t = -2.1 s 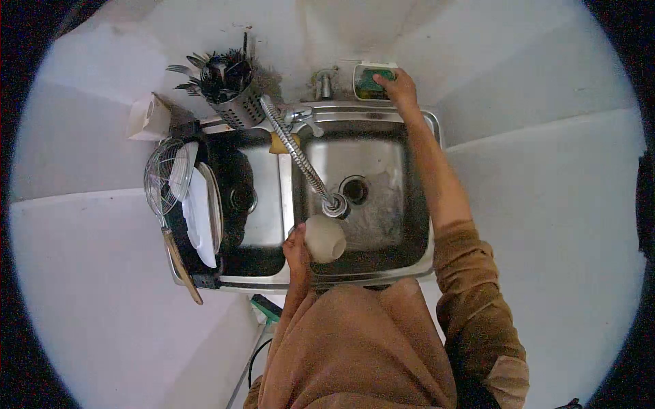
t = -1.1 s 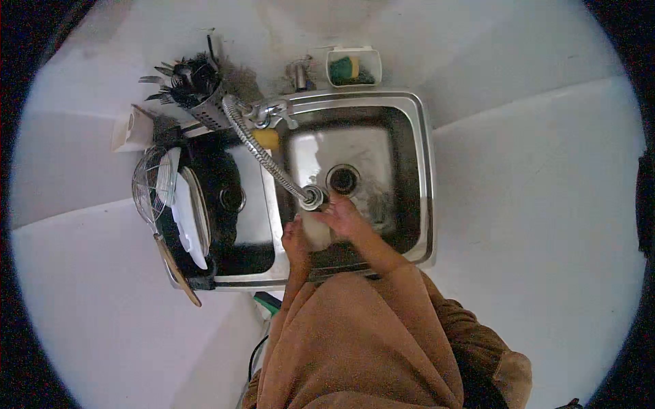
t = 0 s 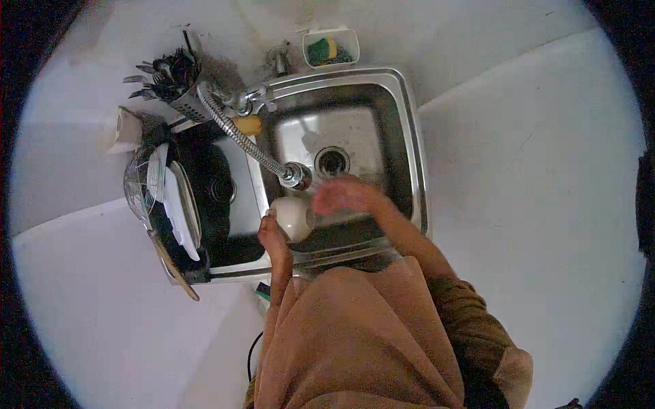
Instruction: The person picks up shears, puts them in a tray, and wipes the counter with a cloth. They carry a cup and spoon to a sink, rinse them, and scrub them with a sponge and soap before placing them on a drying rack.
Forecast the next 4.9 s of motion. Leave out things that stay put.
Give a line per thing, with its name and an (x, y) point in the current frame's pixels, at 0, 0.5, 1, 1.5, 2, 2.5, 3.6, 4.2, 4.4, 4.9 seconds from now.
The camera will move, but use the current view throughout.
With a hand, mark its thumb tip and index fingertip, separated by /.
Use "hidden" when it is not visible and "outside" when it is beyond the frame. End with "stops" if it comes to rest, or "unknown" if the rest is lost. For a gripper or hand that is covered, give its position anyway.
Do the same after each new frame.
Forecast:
cream ceramic mug: (292, 219) (292, 217) (319, 198) (333, 180) (325, 195) (325, 213) (353, 207) (360, 213) (341, 227) (294, 231)
left hand: (271, 209)/(279, 218) (269, 208)/(277, 209) (298, 191)/(306, 191) (347, 193)/(339, 182) (330, 209)/(317, 197) (300, 202)/(309, 201) (332, 217)/(336, 202) (350, 222)/(351, 209) (321, 231)/(327, 219) (265, 231)/(279, 218)
right hand: (328, 178)/(317, 185) (335, 180)/(331, 183) (320, 212)/(326, 176) (353, 175)/(334, 179) (336, 189)/(328, 184) (308, 202)/(307, 188) (351, 223)/(369, 180) (370, 229)/(384, 183) (372, 206)/(361, 194) (261, 81)/(254, 109)

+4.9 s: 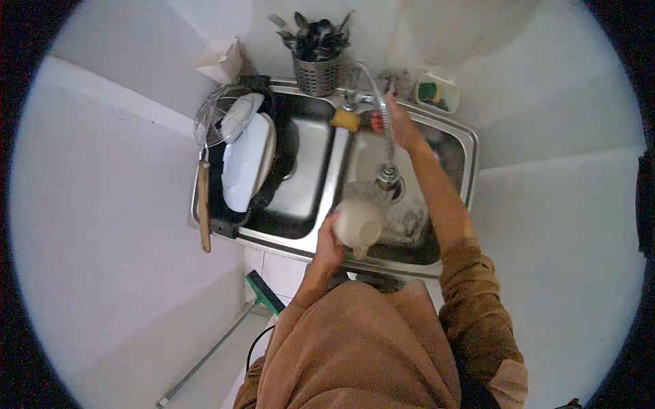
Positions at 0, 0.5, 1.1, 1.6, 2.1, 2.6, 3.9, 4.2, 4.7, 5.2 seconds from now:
cream ceramic mug: (357, 223) (347, 208) (354, 215) (337, 221) (308, 206) (302, 202) (226, 198) (219, 198) (218, 201) (218, 204)
stack of white plates: (248, 162) (248, 162) (248, 162) (249, 159) (248, 157) (246, 147) (240, 131) (239, 128) (236, 125) (235, 124)
left hand: (334, 212)/(347, 207) (328, 196)/(341, 195) (345, 201)/(350, 204) (257, 187)/(246, 155) (255, 185)/(248, 152) (251, 170)/(247, 131) (239, 145)/(239, 106) (241, 142)/(241, 102) stops
right hand: (392, 91)/(370, 109) (415, 161)/(406, 164) (352, 218)/(371, 198) (360, 220)/(343, 213) (318, 207)/(321, 186) (309, 202)/(315, 181) (232, 217)/(231, 177) (227, 219)/(220, 178) (225, 218)/(215, 183) (224, 213)/(212, 187)

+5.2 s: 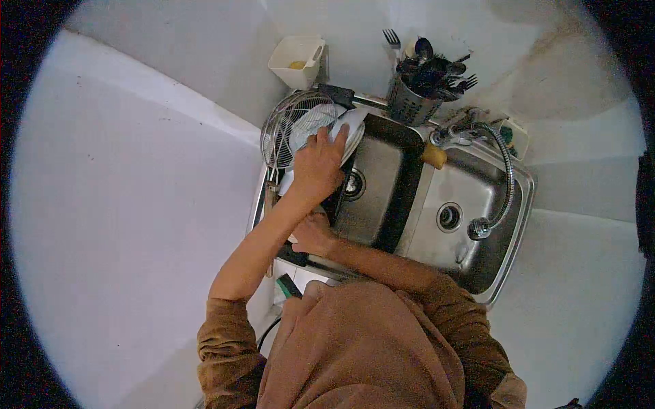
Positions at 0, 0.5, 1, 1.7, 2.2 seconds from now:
cream ceramic mug: (293, 235) hidden hidden (301, 222) (301, 222)
stack of white plates: (327, 149) (327, 150) (328, 150) (346, 169) (354, 179)
left hand: (335, 170)/(344, 127) (337, 171)/(344, 127) (340, 173)/(347, 128) (367, 194)/(355, 154) (390, 261)/(392, 236)
right hand: (295, 242)/(283, 213) (280, 235)/(276, 212) (292, 236)/(285, 213) (395, 247)/(396, 239) (499, 217)/(495, 217)

